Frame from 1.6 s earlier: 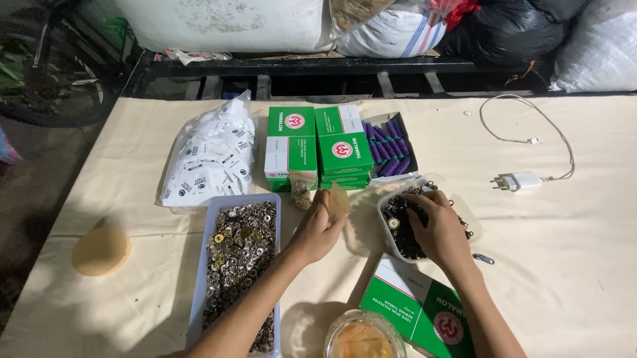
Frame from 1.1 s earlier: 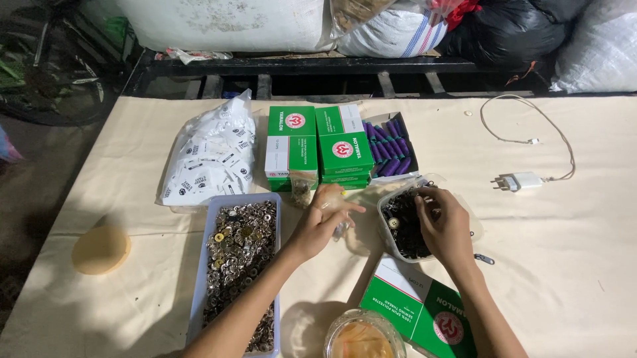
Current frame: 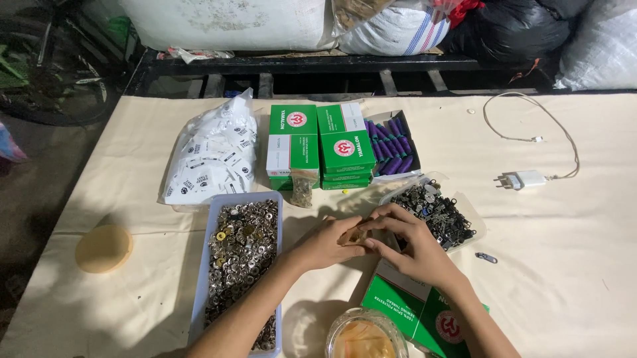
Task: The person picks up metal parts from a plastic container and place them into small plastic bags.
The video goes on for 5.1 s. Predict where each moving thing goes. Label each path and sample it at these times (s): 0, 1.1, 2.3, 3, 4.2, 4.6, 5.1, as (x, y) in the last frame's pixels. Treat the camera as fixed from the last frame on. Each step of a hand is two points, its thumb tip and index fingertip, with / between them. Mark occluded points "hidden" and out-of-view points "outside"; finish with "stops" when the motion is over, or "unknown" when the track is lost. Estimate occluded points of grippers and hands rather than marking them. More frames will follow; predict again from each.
small amber plastic bag: (353, 236) (351, 211) (356, 225) (358, 229) (357, 230) (356, 230) (363, 221)
left hand: (369, 245)/(364, 236) (358, 217)/(346, 225) (368, 239)/(358, 225) (364, 247)/(361, 222) (375, 250)/(359, 217) (367, 246)/(366, 226) (364, 248)/(351, 237)
right hand: (368, 241)/(362, 233) (416, 208)/(417, 187) (396, 204)/(397, 197) (379, 229)/(380, 218) (385, 225)/(378, 218) (369, 239)/(366, 232) (376, 224)/(377, 219)

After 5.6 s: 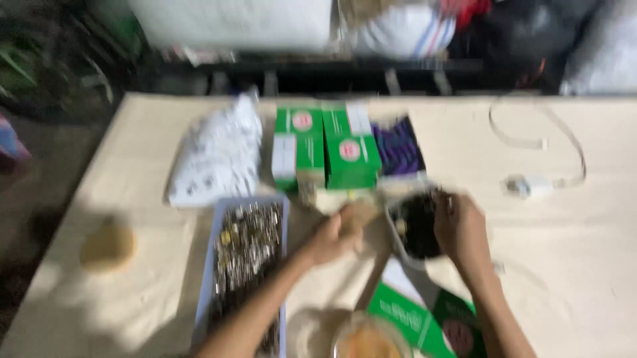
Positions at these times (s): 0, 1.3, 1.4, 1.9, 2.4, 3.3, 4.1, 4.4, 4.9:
small amber plastic bag: (358, 214) (362, 219) (362, 219) (363, 218) (362, 219) (364, 225) stops
left hand: (369, 227)/(360, 223) (372, 228)/(363, 214) (373, 229)/(362, 215) (371, 228)/(360, 222) (374, 228)/(363, 217) (372, 241)/(366, 220) stops
right hand: (444, 197)/(445, 202) (422, 211)/(425, 201) (424, 205)/(426, 200) (432, 215)/(430, 203) (429, 206)/(431, 198) (441, 204)/(434, 193) (420, 250)/(410, 230) (423, 240)/(416, 224) (419, 242)/(413, 232)

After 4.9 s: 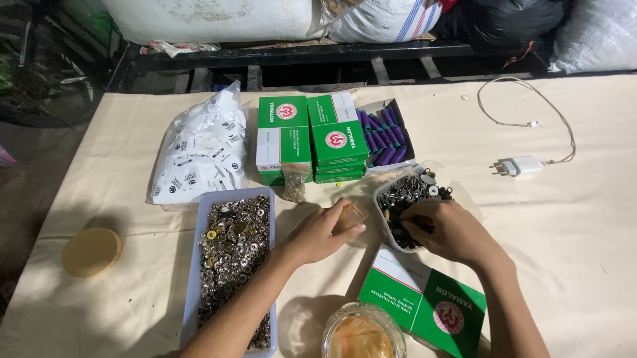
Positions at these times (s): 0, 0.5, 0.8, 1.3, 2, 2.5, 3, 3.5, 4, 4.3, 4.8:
small amber plastic bag: (351, 217) (351, 215) (345, 217) (346, 222) (342, 222) (344, 227) (345, 226) (347, 230) (348, 231) (345, 224) (358, 214)
small dark metal part: hidden hidden (394, 207) (363, 219) (364, 209) (357, 223) hidden hidden hidden hidden hidden
left hand: (359, 227)/(351, 210) (357, 227)/(351, 211) (359, 229)/(349, 218) (361, 225)/(359, 218) (362, 224)/(354, 223) (348, 227)/(348, 228) (353, 232)/(349, 230) (361, 237)/(347, 233) (358, 239)/(349, 235) (355, 229)/(359, 226) (357, 229)/(344, 233)
right hand: (407, 230)/(402, 219) (405, 235)/(399, 226) (399, 212)/(395, 205) (369, 221)/(360, 218) (371, 220)/(360, 218) (363, 233)/(360, 228) (366, 235)/(358, 213) (367, 226)/(361, 219) (372, 236)/(365, 210) (363, 237)/(357, 223) (385, 204)/(381, 200)

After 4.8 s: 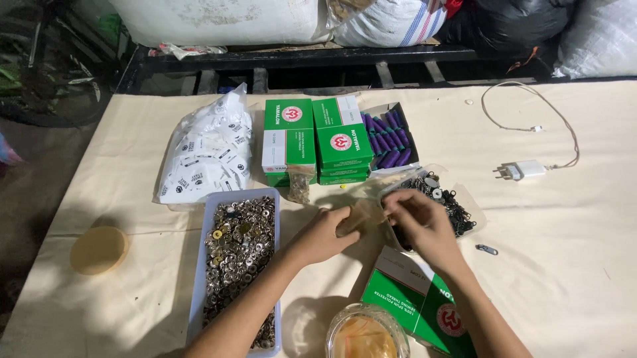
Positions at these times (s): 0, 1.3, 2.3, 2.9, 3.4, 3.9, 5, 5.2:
small amber plastic bag: (362, 216) (351, 214) (351, 218) (342, 208) (354, 214) (349, 211) (351, 213) (353, 215)
left hand: (361, 231)/(349, 234) (367, 226)/(352, 211) (368, 229)/(362, 220) (360, 215)/(351, 205) (361, 231)/(350, 222) (361, 223)/(354, 209) (358, 213)/(361, 208) (362, 225)/(364, 200)
right hand: (390, 207)/(385, 202) (422, 190)/(415, 175) (387, 206)/(385, 199) (411, 213)/(403, 203) (412, 209)/(408, 196) (399, 232)/(400, 210) (398, 226)/(400, 216) (404, 213)/(408, 205)

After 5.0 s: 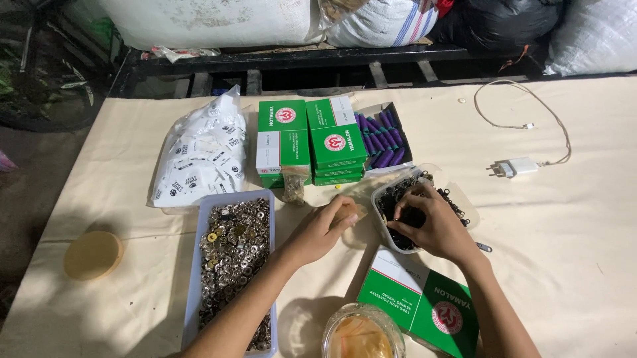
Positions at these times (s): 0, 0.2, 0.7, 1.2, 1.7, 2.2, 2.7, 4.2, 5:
small amber plastic bag: (345, 213) (347, 215) (348, 227) (349, 226) (337, 214) (334, 210) (335, 206) stops
left hand: (353, 213)/(355, 208) (357, 225)/(358, 200) (362, 243)/(360, 215) (360, 239)/(359, 214) (343, 198)/(357, 198) (331, 191)/(342, 194) (342, 212)/(339, 196) (351, 214)/(345, 207) (349, 218)/(345, 210)
right hand: (393, 225)/(394, 216) (399, 212)/(402, 204) (373, 229)/(367, 223) (377, 228)/(368, 222) (384, 209)/(378, 202) (428, 195)/(424, 190) (402, 210)/(410, 185) (403, 210)/(402, 197) (420, 199)/(417, 183)

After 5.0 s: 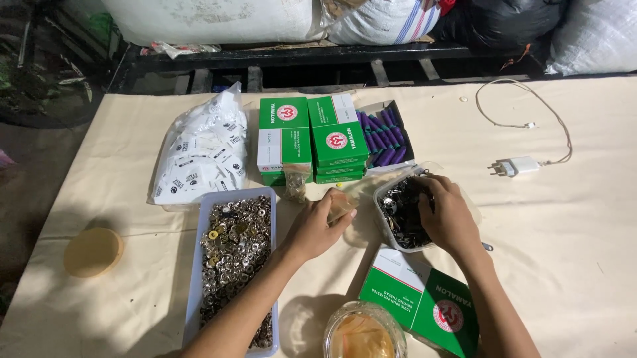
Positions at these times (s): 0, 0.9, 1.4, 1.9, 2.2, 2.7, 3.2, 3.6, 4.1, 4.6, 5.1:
small amber plastic bag: (340, 206) (340, 207) (350, 216) (353, 225) (353, 224) (353, 224) (340, 202) stops
left hand: (350, 215)/(346, 208) (352, 217)/(347, 207) (361, 223)/(359, 209) (366, 233)/(362, 216) (366, 234)/(357, 222) (364, 240)/(361, 210) (361, 215)/(338, 191) (347, 199)/(345, 202) (346, 205)/(338, 192) (345, 203)/(340, 196) (347, 205)/(343, 198)
right hand: (421, 197)/(418, 181) (416, 187)/(417, 186) (379, 217)/(376, 213) (375, 226)/(373, 221) (376, 219)/(375, 216) (371, 227)/(366, 223) (429, 182)/(424, 176) (410, 205)/(411, 184) (411, 206)/(410, 189) (417, 202)/(415, 189) (428, 193)/(419, 182)

